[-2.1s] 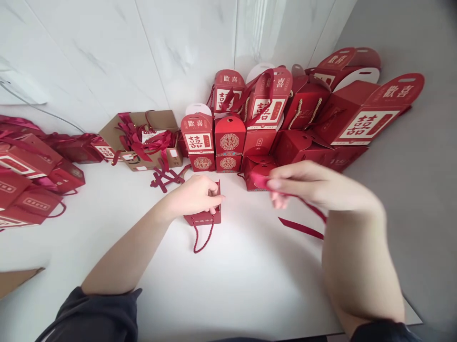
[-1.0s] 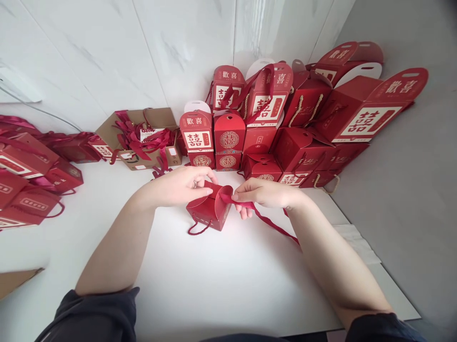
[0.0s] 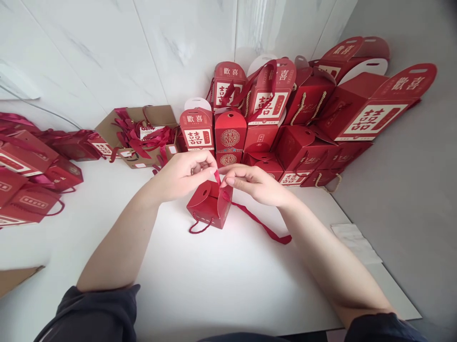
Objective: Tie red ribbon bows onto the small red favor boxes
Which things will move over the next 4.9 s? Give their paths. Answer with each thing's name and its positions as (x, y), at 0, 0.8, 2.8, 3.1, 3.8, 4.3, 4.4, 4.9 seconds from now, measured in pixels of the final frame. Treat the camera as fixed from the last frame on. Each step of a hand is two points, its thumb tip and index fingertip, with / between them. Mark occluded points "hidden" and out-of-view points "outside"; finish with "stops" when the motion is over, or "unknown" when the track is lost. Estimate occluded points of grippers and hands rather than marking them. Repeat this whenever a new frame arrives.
small red favor box with cord handle: (210, 206) (221, 208) (223, 209) (227, 208) (226, 211) (227, 210) (226, 209) (216, 211)
red satin ribbon: (256, 219) (245, 217) hidden (239, 205) (235, 205) (234, 206) (233, 205) (227, 200)
left hand: (215, 170)/(213, 175) (207, 194)/(222, 179) unknown
right hand: (228, 180)/(224, 189) (220, 189)/(223, 202) (223, 194)/(222, 204) (246, 189)/(247, 194) (241, 205)/(244, 209) (246, 215)/(256, 204) (245, 215)/(254, 205) (241, 205)/(239, 198)

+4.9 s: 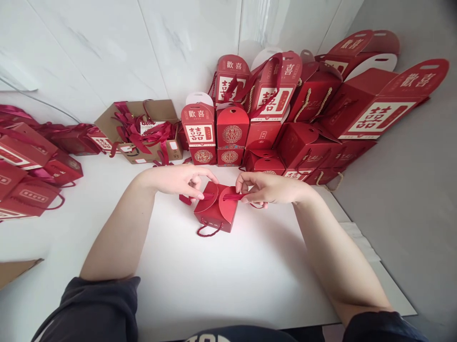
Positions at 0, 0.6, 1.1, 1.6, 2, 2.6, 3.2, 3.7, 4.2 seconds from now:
small red favor box with cord handle: (217, 207) (221, 207) (221, 209) (227, 214) (225, 216) (225, 216) (225, 216) (228, 217) (244, 221)
red satin ribbon: (228, 197) (219, 197) (226, 193) (243, 188) (232, 175) (231, 180) (229, 185) (267, 167) (287, 161)
left hand: (206, 198)/(218, 184) (188, 197)/(182, 199) (193, 175)/(182, 190) (202, 185)/(207, 168) (236, 164)/(230, 168) (236, 164)/(228, 164) (235, 162)/(236, 169) (217, 220)/(245, 188) (244, 229)/(252, 210)
right hand: (242, 202)/(240, 194) (260, 203)/(263, 207) (276, 149)/(283, 154) (317, 118)/(314, 127) (243, 160)/(241, 167) (236, 167)/(236, 176) (234, 172)/(236, 183) (300, 140)/(297, 163) (303, 140)/(312, 166)

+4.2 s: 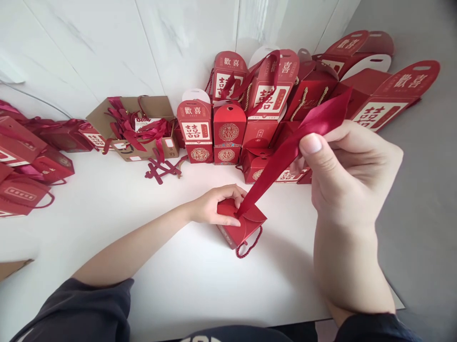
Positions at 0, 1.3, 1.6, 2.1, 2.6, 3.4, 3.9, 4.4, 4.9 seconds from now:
red satin ribbon: (282, 158) (277, 153) (278, 152) (255, 151) (250, 142) (235, 179) (237, 198) (253, 197) (273, 201)
left hand: (240, 228)/(248, 208) (243, 221)/(246, 214) (241, 220)/(250, 212) (245, 214)/(252, 211) (237, 214)/(240, 212) (241, 221)/(244, 218) (241, 219)/(243, 215) stops
right hand: (299, 137)/(307, 163) (294, 139)/(293, 158) (294, 137)/(293, 158) (270, 126)/(275, 153) (262, 123)/(271, 152) (250, 157)/(248, 153) (244, 209)/(237, 204) (266, 192)/(265, 190) (310, 186)/(314, 188)

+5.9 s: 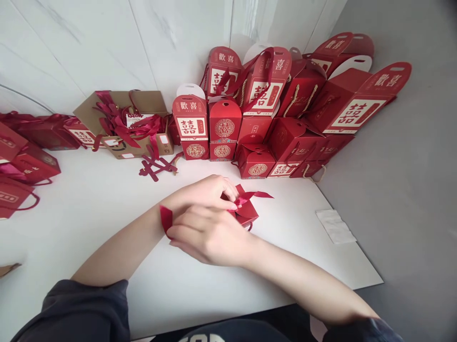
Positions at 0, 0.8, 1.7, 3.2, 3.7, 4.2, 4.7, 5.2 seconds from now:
small red favor box with cord handle: (240, 207) (229, 215) (226, 213) (233, 213) (238, 213) stops
red satin ribbon: (240, 200) (235, 201) (224, 210) (227, 228) (232, 223) (229, 224) (255, 197) (244, 206)
left hand: (233, 207)/(231, 211) (232, 203)/(228, 211) (225, 205)/(230, 212) (230, 205)/(233, 208) (232, 204)/(237, 205) (238, 208)/(239, 209) (233, 207)/(240, 210) (237, 216)/(238, 217)
right hand: (182, 233)/(182, 234) (238, 200)/(243, 205) (241, 221)/(233, 224) (242, 205)/(238, 205) (250, 204)/(244, 200) (247, 203)/(237, 202) (288, 179)/(278, 169) (249, 196)/(247, 207)

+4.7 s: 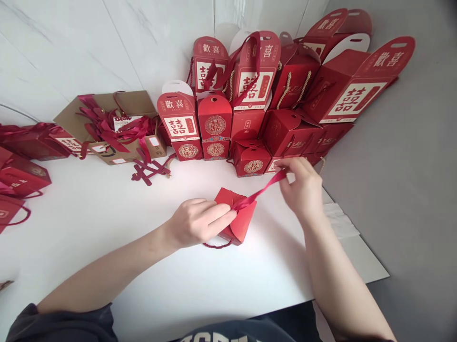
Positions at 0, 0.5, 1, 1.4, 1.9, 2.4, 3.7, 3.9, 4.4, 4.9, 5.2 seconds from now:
red satin ribbon: (249, 199) (238, 209) (235, 212) (230, 213) (225, 207) (220, 210) (224, 207) (225, 207) (217, 207) (222, 207) (225, 205)
left hand: (226, 211)/(233, 214) (231, 221)/(232, 221) (230, 216)/(223, 213) (224, 214)/(216, 218) (218, 207)/(203, 212) (201, 214)/(199, 220) (207, 218)/(206, 218) (218, 211)/(216, 217) (227, 204)/(227, 203) (228, 209)/(230, 201) (228, 210)/(229, 202)
right hand: (284, 176)/(273, 167) (243, 198)/(242, 210) (241, 208)/(250, 217) (246, 204)/(257, 213) (247, 201)/(258, 210) (250, 201)/(261, 211) (246, 204)/(258, 211) (245, 204)/(258, 211) (246, 204)/(256, 212) (245, 206)/(239, 202) (237, 206)/(236, 204)

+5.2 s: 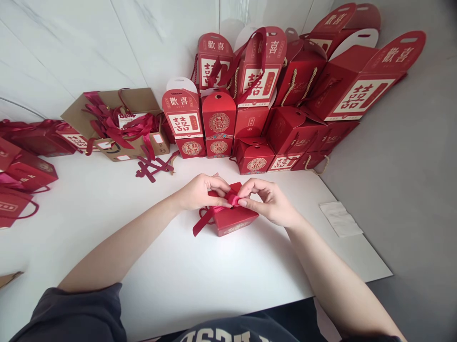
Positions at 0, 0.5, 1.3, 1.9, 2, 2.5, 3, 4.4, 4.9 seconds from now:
red satin ribbon: (228, 201) (225, 201) (240, 202) (235, 199) (235, 198) (228, 198) (229, 199) (222, 206) (220, 208)
left hand: (232, 206)/(232, 199) (233, 207)/(238, 196) (232, 208)/(234, 200) (230, 208)/(231, 201) (231, 208)/(232, 200) (232, 207)/(233, 200) (234, 206)/(230, 199) (231, 201)/(221, 199) (232, 207)/(223, 199)
right hand: (241, 202)/(240, 200) (238, 200)/(225, 187) (253, 196)/(253, 211) (250, 192)/(255, 201) (254, 190)/(259, 201) (238, 199)/(227, 195) (238, 193)/(235, 192) (233, 199)/(231, 202) (238, 205)/(231, 209)

